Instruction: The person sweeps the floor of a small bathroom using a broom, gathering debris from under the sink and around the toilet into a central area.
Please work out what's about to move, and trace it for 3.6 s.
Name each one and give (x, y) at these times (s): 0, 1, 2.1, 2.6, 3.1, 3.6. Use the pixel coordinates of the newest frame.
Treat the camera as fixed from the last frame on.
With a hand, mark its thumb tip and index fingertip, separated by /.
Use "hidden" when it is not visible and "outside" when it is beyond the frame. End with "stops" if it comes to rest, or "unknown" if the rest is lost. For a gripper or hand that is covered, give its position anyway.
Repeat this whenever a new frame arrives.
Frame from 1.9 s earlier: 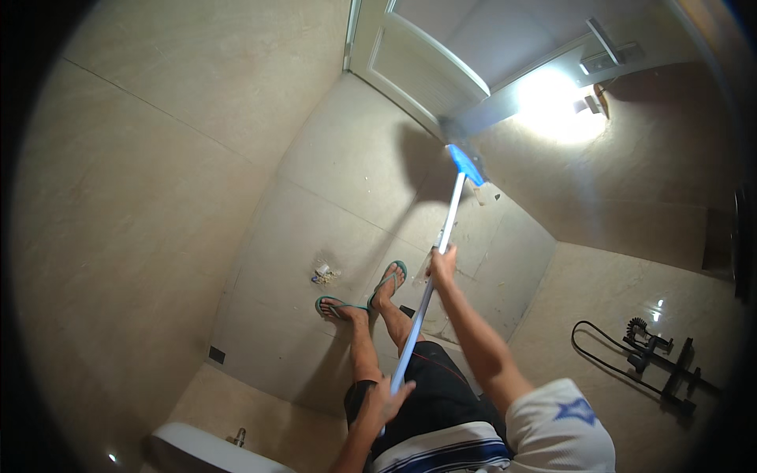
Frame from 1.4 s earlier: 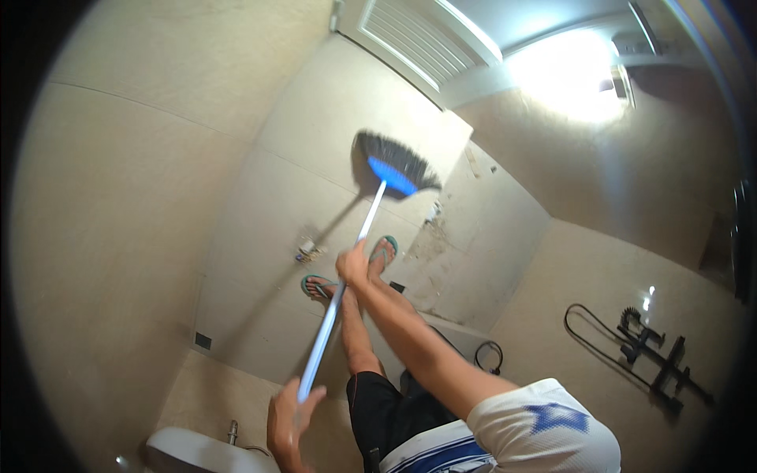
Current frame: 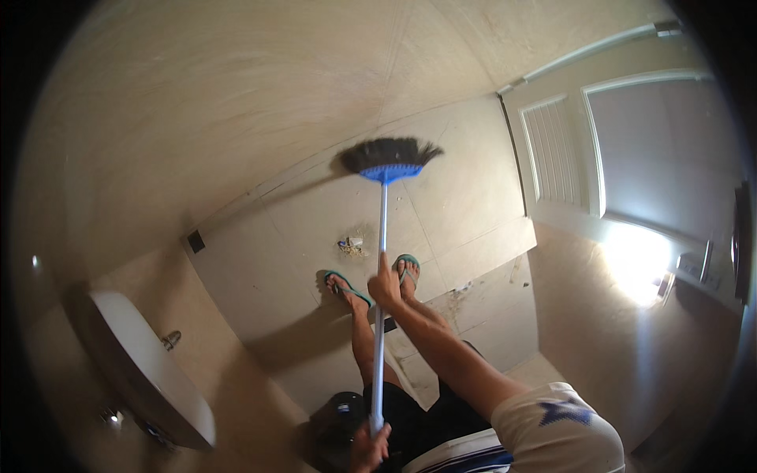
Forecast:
blue broom with dark bristles: (388, 174) (363, 172) (257, 258) (279, 263) (307, 244) (326, 237)
left hand: (388, 426)/(383, 428) (441, 434)/(437, 435) (433, 444)/(431, 442) (431, 426)/(430, 425) (430, 447)/(425, 443) (429, 452)/(425, 450)
right hand: (380, 274)/(387, 250) (392, 285)/(397, 257) (331, 350)/(321, 319) (351, 313)/(337, 289) (371, 319)/(365, 295) (374, 329)/(374, 304)

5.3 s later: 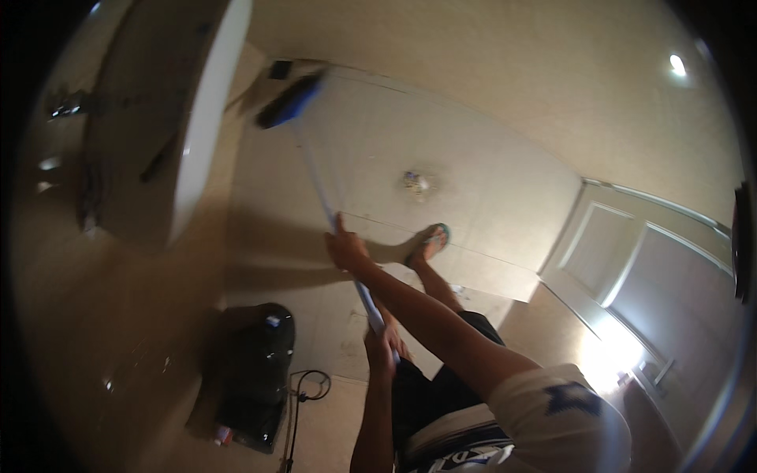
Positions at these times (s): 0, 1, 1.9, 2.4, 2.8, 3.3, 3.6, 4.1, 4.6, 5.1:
blue broom with dark bristles: (293, 110) (422, 127) (510, 241) (552, 298) (489, 253) (528, 373) (472, 407) (416, 394) (415, 389) (425, 395)
white door with frosted panel: (651, 284) (651, 284) (651, 284) (651, 284) (651, 284) (651, 284) (651, 284) (691, 263) (668, 265) (702, 232)
left hand: (389, 326)/(393, 325) (362, 334)/(353, 334) (299, 319)/(299, 324) (434, 342)/(418, 325) (323, 371)/(312, 326) (531, 408)/(528, 360) (654, 378)/(667, 380) (647, 363)/(657, 359) (644, 365)/(650, 363) (650, 349)/(664, 352)
right hand: (330, 247)/(330, 234) (495, 305)/(494, 300) (394, 268)/(373, 271) (495, 287)/(498, 300) (402, 235)/(417, 245) (495, 348)/(489, 348) (450, 395)/(444, 402) (356, 401)/(356, 402) (349, 399)/(350, 398) (364, 402)/(356, 400)

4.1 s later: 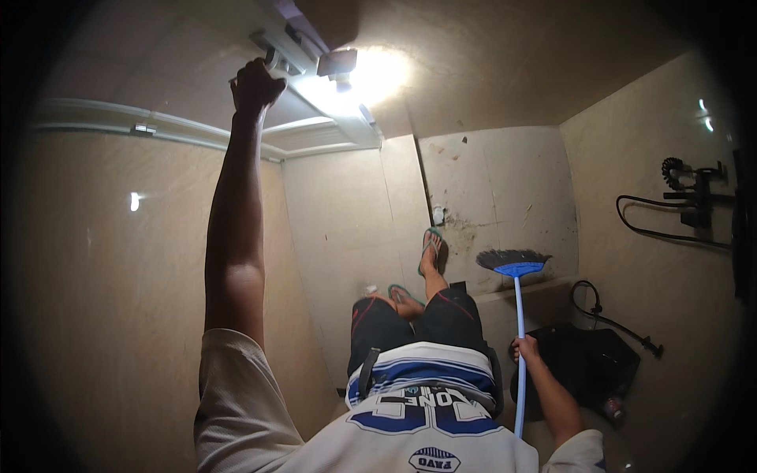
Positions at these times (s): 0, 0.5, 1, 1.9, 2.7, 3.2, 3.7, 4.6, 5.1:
blue broom with dark bristles: (518, 270) (513, 271) (510, 270) (507, 277) (491, 181) (487, 170) (505, 257) (468, 240) (470, 258)
white door with frosted panel: (201, 77) (231, 103) (169, 132) (173, 183) (213, 179) stops
left hand: (282, 80)/(267, 66) (273, 130)/(266, 116) (252, 192)/(232, 163) (111, 303)/(111, 283) (304, 267)/(291, 261) (519, 258)/(506, 263) (554, 274)/(548, 279) (592, 231)/(591, 234) (580, 216)/(580, 218)
right hand: (518, 344)/(520, 343) (512, 354)/(515, 349) (506, 350)/(510, 350) (503, 346)/(512, 352) (549, 227)/(552, 234) (573, 173)/(577, 168) (553, 173)/(551, 164) (474, 176)/(473, 167) (487, 184)/(488, 177)

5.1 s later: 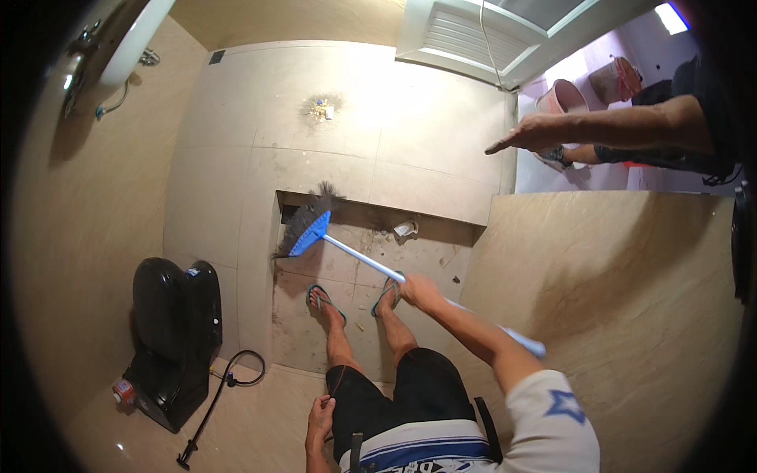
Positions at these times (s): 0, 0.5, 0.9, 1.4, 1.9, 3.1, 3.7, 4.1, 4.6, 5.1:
blue broom with dark bristles: (313, 233) (358, 276) (288, 256) (315, 272) (379, 276) (437, 244) (444, 260) (456, 253) (470, 261) (463, 290)
crumpled white piece of trash: (406, 229) (406, 229) (406, 229) (406, 229) (409, 243) (446, 304) stops
left hand: (330, 401)/(327, 399) (305, 396)/(305, 393) (265, 392)/(267, 389) (258, 390)/(261, 388) (257, 395)/(259, 394) (289, 361)/(282, 356) (244, 291)/(240, 290) (264, 315)/(260, 315) (281, 334)/(276, 330) (291, 331)/(285, 325)
right hand: (405, 286)/(412, 290) (447, 341)/(458, 345) (357, 320)/(366, 336) (379, 356)/(393, 363) (418, 351)/(422, 368) (414, 341)/(409, 351) (417, 343)/(403, 360) (415, 327)/(403, 342) (435, 342)/(426, 354) (416, 364)/(404, 372)

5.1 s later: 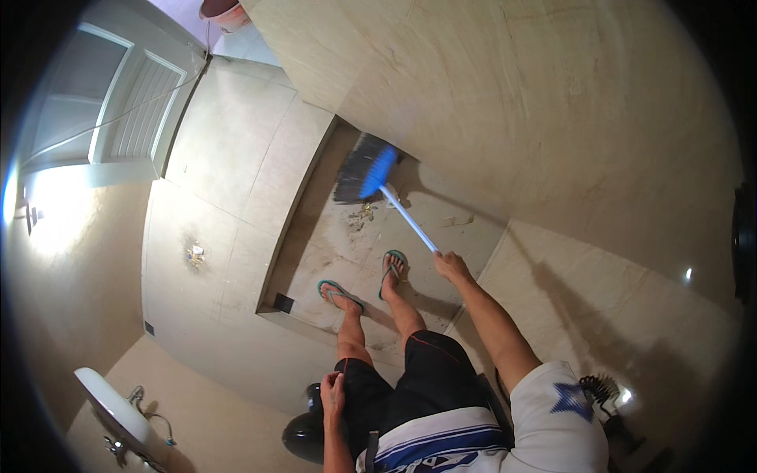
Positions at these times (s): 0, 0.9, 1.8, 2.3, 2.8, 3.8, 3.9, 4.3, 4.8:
blue broom with dark bristles: (378, 175) (466, 213) (393, 191) (349, 209) (331, 255) (401, 247) (411, 243) (434, 229) (416, 195)
dark striped cloth: hidden outside (263, 232) (224, 202) (189, 211) (208, 287) (208, 290) (221, 322) (229, 326)
left hand: (343, 374)/(340, 374) (267, 374)/(264, 371) (282, 266)/(273, 255) (160, 253)/(161, 249) (166, 241)/(168, 238) (167, 341)/(168, 329) (168, 343)/(168, 331) (186, 356)/(186, 344) (194, 363)/(194, 356)
right hand: (442, 258)/(450, 270) (433, 291)/(426, 312) (427, 283)/(426, 302) (401, 305)/(410, 316) (408, 349)/(419, 355) (476, 293)/(485, 294) (485, 291)/(495, 292) (512, 298)/(517, 304) (473, 254)/(482, 261)

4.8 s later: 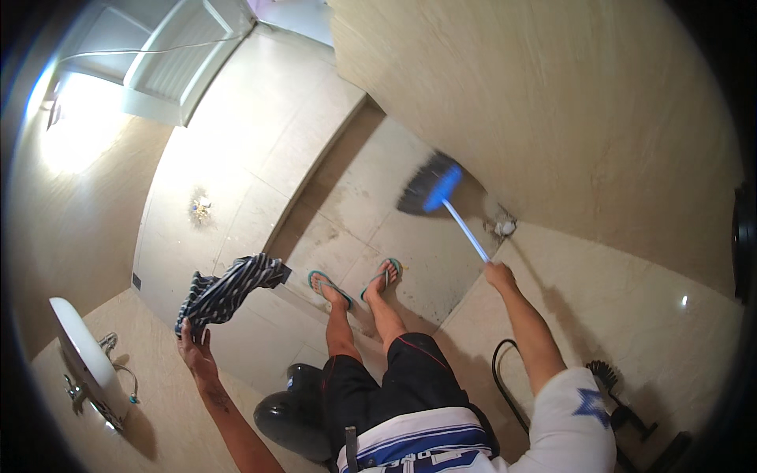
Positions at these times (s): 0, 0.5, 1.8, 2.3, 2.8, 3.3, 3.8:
blue broom with dark bristles: (442, 190) (379, 142) (348, 216) (467, 232) (310, 230) (324, 185) (364, 145)
dark striped cloth: (227, 292) (224, 292) (228, 291) (213, 299) (218, 293) (204, 301) (213, 285)
left hand: (182, 326)/(184, 318) (190, 328)/(194, 322) (201, 317)/(206, 310) (199, 321)/(204, 317) (197, 341)/(197, 335) (199, 350)/(198, 346) (193, 337)/(194, 331)
right hand: (488, 261)/(496, 270) (443, 204)/(455, 221) (435, 317)/(450, 325) (515, 325)/(520, 333) (436, 275)/(442, 267) (409, 189)/(422, 189) (455, 179)/(468, 184)

